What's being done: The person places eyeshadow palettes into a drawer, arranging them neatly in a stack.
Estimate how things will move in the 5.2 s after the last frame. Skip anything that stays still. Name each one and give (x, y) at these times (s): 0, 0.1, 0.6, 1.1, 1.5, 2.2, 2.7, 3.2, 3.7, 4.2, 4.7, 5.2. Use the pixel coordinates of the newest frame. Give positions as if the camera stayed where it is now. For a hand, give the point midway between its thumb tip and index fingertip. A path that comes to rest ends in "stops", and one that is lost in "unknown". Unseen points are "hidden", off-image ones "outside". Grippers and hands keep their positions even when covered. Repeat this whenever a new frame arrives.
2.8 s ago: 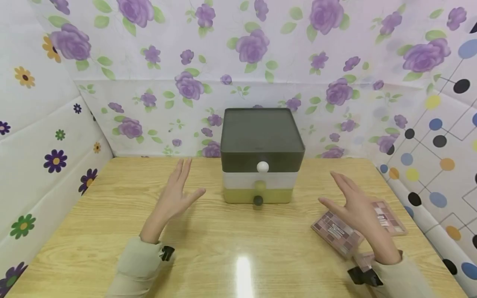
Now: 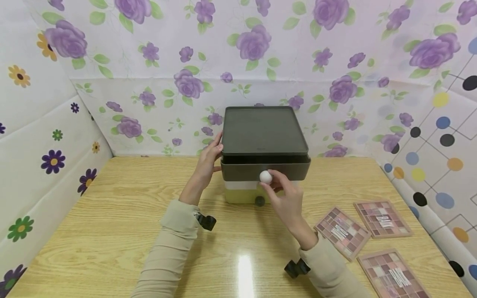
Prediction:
dark green drawer with white knob: (265, 167) (266, 168) (267, 173) (268, 177) (268, 180) (270, 186) (270, 190) stops
right hand: (262, 178) (262, 179) (262, 187) (265, 194) (267, 202) (268, 214) (270, 220) (270, 225) (308, 224) (332, 218) (341, 222) (343, 234)

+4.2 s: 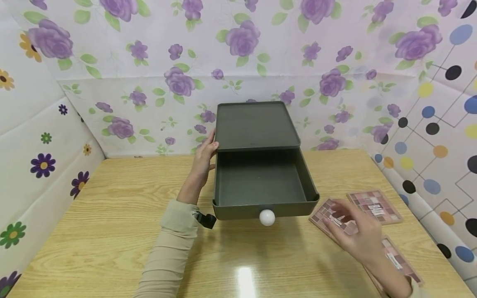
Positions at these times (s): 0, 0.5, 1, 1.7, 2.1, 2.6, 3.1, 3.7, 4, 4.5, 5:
pink eyeshadow palette: (336, 223) (336, 223) (336, 223) (335, 220) (339, 216) (346, 205) (352, 195) (357, 176) (348, 169) (316, 169) (290, 168)
right hand: (324, 209) (333, 213) (336, 224) (337, 226) (341, 220) (348, 210) (356, 200) (362, 185) (354, 179) (326, 177) (300, 175)

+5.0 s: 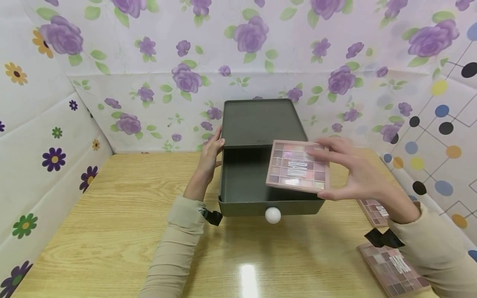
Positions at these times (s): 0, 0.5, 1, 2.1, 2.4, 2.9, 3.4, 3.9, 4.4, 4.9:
pink eyeshadow palette: (298, 166) (275, 168) (261, 173) (248, 185) stops
right hand: (308, 174) (285, 172) (270, 175) (257, 186) (257, 186) (268, 185) (297, 183) (324, 182) (341, 186) (358, 193)

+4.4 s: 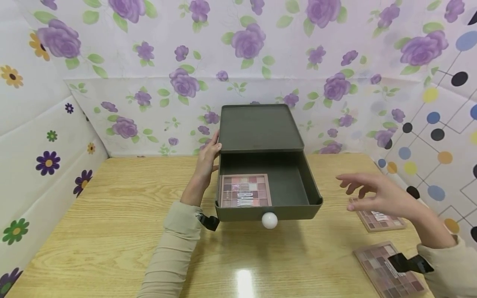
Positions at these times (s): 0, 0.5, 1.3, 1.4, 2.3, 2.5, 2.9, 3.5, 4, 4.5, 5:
pink eyeshadow palette: (379, 214) (379, 214) (379, 214) (379, 214) (377, 212) (377, 213) (377, 212) (377, 207) (377, 205) (379, 203) (383, 197)
right hand: (337, 190) (354, 197) (373, 195) (374, 195) (374, 205) (375, 206) (377, 204) (374, 197) (379, 189) (382, 185) (388, 182)

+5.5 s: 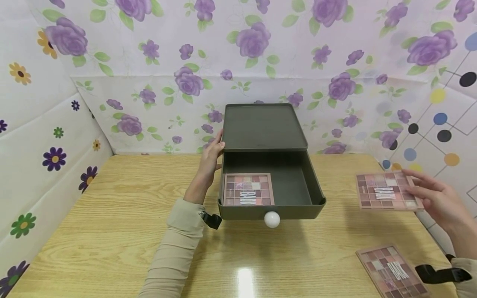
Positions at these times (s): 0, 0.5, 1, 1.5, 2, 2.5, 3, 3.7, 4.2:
pink eyeshadow palette: (388, 191) (386, 186) (384, 179) (372, 173) (347, 169) (324, 169) (305, 172) (279, 173) (261, 176)
right hand: (396, 178) (396, 172) (397, 165) (385, 159) (361, 156) (338, 155) (318, 156) (291, 157) (272, 161)

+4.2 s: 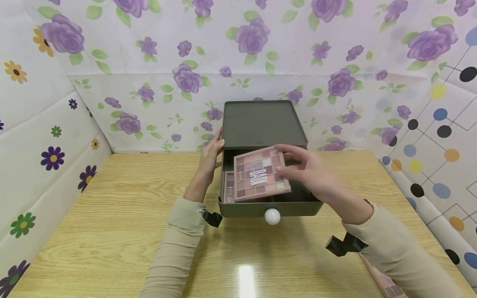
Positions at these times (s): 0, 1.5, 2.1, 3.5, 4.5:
pink eyeshadow palette: (261, 174) (249, 184) stops
right hand: (272, 158) (266, 181) (281, 178) (351, 191) (376, 229)

